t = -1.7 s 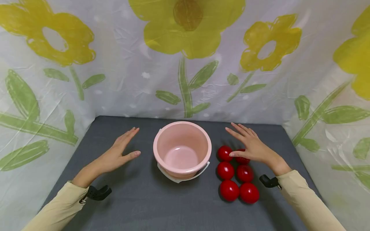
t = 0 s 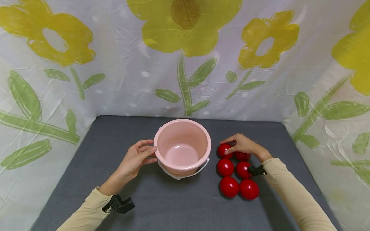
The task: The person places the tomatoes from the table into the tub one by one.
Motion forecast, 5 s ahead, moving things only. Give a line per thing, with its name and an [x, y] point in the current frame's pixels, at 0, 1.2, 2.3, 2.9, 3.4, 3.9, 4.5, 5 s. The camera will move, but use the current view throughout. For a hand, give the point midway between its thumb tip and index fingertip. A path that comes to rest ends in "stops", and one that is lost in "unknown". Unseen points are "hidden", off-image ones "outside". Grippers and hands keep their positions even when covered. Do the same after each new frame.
red tomato: [225, 151] [224, 132] [204, 124] [187, 128] [178, 133] [174, 140] [178, 163] [178, 163]
right hand: [218, 148] [218, 129] [198, 120] [179, 123] [170, 128] [165, 134] [162, 139] [164, 138]

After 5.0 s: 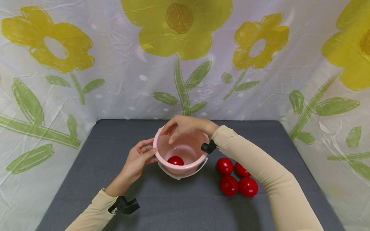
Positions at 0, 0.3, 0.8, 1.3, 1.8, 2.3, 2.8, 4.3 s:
red tomato: [239, 153] [239, 153] [239, 153] [239, 153] [239, 153] [239, 153] [241, 153] [240, 131]
right hand: [162, 139] [168, 133] [191, 123] [213, 125] [227, 135] [233, 145] [234, 148] [233, 126]

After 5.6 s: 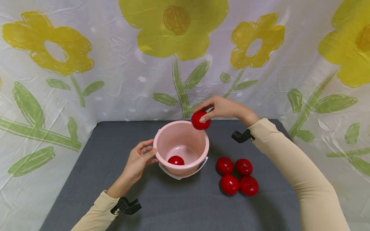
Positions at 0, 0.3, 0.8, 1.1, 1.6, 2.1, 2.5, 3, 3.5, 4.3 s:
red tomato: [201, 121] [191, 122] [178, 128] [175, 130] [171, 135] [178, 163] stops
right hand: [194, 117] [183, 118] [170, 125] [167, 127] [163, 132] [161, 136] [161, 135] [169, 130] [187, 122] [215, 129]

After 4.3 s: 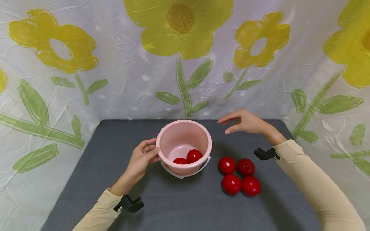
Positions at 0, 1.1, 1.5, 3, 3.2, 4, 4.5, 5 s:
red tomato: [227, 166] [227, 166] [227, 165] [231, 137] [229, 133] [205, 124] [185, 128] [174, 133]
right hand: [218, 128] [221, 160] [221, 162] [225, 134] [224, 130] [199, 121] [178, 125] [167, 130]

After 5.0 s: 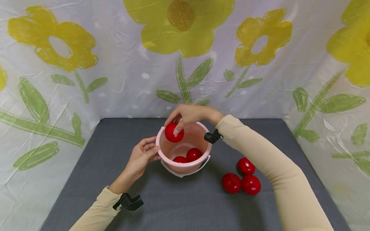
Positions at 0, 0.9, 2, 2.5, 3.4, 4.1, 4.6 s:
red tomato: [174, 132] [176, 149] stops
red tomato: [246, 167] [246, 167] [246, 167] [246, 167] [246, 165] [246, 164] [242, 147]
right hand: [166, 129] [163, 134] [195, 120] [217, 129] [239, 161] [239, 160] [234, 143]

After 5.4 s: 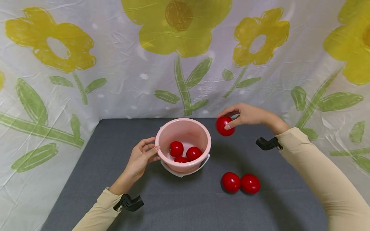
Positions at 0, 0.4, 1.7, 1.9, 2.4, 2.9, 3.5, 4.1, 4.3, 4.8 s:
red tomato: [225, 126] [210, 121] [184, 132] [183, 132] [185, 141] stops
right hand: [217, 123] [202, 118] [176, 130] [176, 132] [175, 129] [183, 127] [211, 133] [223, 162] [223, 168] [222, 176]

